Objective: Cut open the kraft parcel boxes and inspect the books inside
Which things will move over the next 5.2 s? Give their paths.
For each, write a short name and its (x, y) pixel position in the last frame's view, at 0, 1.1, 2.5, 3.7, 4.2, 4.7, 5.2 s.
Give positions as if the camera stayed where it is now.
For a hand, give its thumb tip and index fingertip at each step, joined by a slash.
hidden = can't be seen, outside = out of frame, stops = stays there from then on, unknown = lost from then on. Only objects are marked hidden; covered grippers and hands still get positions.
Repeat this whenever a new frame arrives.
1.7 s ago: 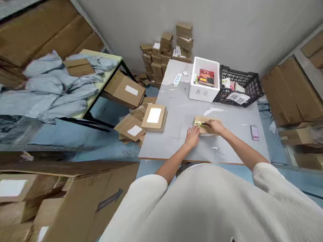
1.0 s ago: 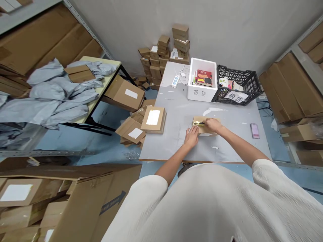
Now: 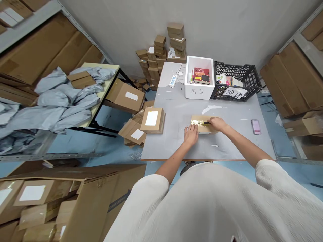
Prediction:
black and yellow utility knife: (207, 122) (221, 122) (223, 122) (223, 126) (228, 131) (230, 127) (225, 128)
left hand: (197, 133)/(198, 124) (197, 131)/(198, 123) (208, 133)/(209, 125) (207, 134)/(209, 126) (207, 134)/(209, 125) (208, 124)/(209, 120) (207, 125)/(210, 116)
right hand: (209, 123)/(208, 124) (223, 123)/(222, 124) (228, 123)/(225, 123) (224, 128)/(224, 129) (225, 132)/(227, 134) (229, 127)/(229, 128) (226, 130)/(223, 126)

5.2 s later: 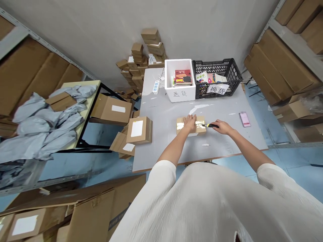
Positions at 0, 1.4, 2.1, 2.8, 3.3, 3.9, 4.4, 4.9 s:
black and yellow utility knife: (212, 126) (210, 125) (214, 119) (196, 118) (199, 124) (196, 116) (200, 120) (207, 123)
left hand: (195, 126)/(196, 116) (193, 124)/(195, 117) (194, 124)/(194, 119) (190, 133)/(191, 124) (187, 130)/(189, 123) (198, 135)/(192, 122) (189, 132)/(191, 124) (193, 134)/(194, 125)
right hand: (213, 127)/(210, 124) (211, 127)/(209, 123) (216, 123)/(214, 118) (198, 121)/(197, 119) (200, 128)/(200, 126) (196, 119)/(197, 117) (200, 123)/(201, 122) (209, 123)/(208, 125)

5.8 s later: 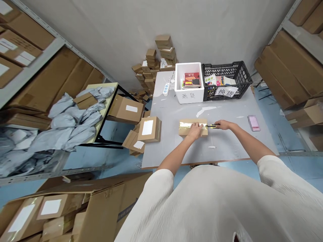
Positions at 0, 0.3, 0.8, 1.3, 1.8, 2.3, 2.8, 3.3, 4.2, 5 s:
small taped kraft parcel box: (193, 127) (194, 127) (193, 126) (193, 127) (193, 127) (193, 128) (194, 128) (194, 128) (199, 130) (200, 132)
black and yellow utility knife: (214, 126) (218, 132) (217, 128) (213, 128) (217, 127) (216, 127) (219, 127) (208, 128) (215, 126) (217, 129)
left hand: (200, 136)/(202, 127) (200, 135)/(202, 127) (199, 126)/(201, 117) (200, 126)/(202, 117) (200, 126)/(201, 119) (200, 126)/(201, 119) (198, 128)/(198, 122) (186, 137)/(183, 126) (189, 129)/(187, 125) (190, 138)/(187, 133)
right hand: (214, 128)/(215, 129) (215, 133)/(218, 134) (216, 129)/(214, 128) (214, 131)/(211, 126) (218, 129)/(216, 125) (217, 129)/(215, 125) (221, 130)/(219, 126) (207, 131)/(207, 129) (212, 126)/(214, 126) (214, 130)/(216, 130)

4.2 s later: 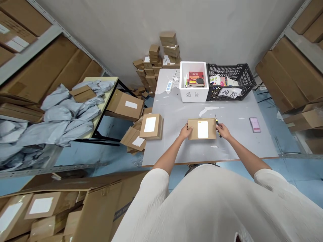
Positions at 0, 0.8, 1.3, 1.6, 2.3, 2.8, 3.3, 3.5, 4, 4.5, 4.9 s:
small taped kraft parcel box: (202, 129) (203, 131) (203, 129) (203, 126) (201, 123) stops
black and yellow utility knife: (218, 126) (220, 129) (221, 123) (222, 120) (199, 120) (198, 120) (198, 120) (198, 120) (201, 120) (211, 120) (217, 119)
left hand: (192, 128)/(190, 123) (193, 137)/(189, 132) (192, 130)/(187, 124) (191, 128)/(189, 121) (193, 124)/(191, 118) (193, 124)/(191, 118) (193, 124)/(192, 118) (193, 125)/(191, 118) (192, 125)/(191, 118) (191, 126)/(196, 120) (192, 126)/(195, 120)
right hand: (216, 125)/(217, 125) (217, 129)/(219, 130) (218, 121)/(219, 122) (220, 118)/(219, 119) (201, 121)/(201, 121) (199, 121)/(199, 121) (200, 120)/(200, 121) (201, 120)/(200, 120) (203, 120)/(203, 121) (215, 120)/(214, 121) (220, 120)/(219, 120)

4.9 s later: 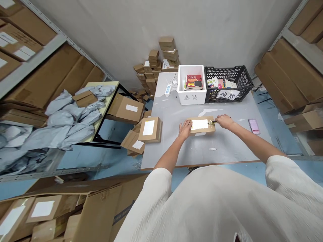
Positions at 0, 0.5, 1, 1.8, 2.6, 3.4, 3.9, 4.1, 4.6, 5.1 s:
black and yellow utility knife: (216, 121) (228, 122) (223, 123) (218, 122) (223, 124) (221, 126) (221, 126) (225, 121) (209, 118) (210, 123)
left hand: (190, 128)/(194, 122) (193, 129)/(195, 123) (205, 132)/(207, 124) (205, 135)/(207, 126) (206, 124)/(206, 121) (205, 123)/(206, 118) (204, 124)/(206, 118) (205, 125)/(206, 118) (203, 134)/(202, 125) (195, 131)/(197, 125)
right hand: (218, 122)/(217, 123) (231, 123)/(230, 125) (226, 124)/(224, 124) (221, 122)/(218, 122) (224, 125)/(223, 126) (221, 128)/(218, 125) (222, 128)/(219, 124) (224, 124)/(223, 121) (210, 121)/(209, 118) (209, 126)/(209, 124)

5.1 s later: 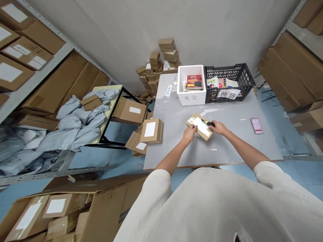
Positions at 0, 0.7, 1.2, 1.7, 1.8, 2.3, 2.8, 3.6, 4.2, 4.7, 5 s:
black and yellow utility knife: (210, 124) (211, 120) (215, 128) (216, 126) (217, 126) (215, 126) (217, 129) stops
left hand: (195, 131)/(198, 126) (204, 139)/(204, 124) (201, 137)/(204, 125) (201, 137)/(203, 129) (201, 137)/(204, 128) (201, 138)/(204, 128) (201, 138)/(204, 128) (202, 128)/(205, 122) (201, 131)/(206, 122) stops
right hand: (210, 126)/(210, 124) (210, 122)/(210, 121) (210, 127)/(212, 126) (216, 126)/(217, 129) (217, 127)/(218, 128) (217, 126)/(215, 127) (217, 131)/(219, 133) (218, 132)/(215, 129) stops

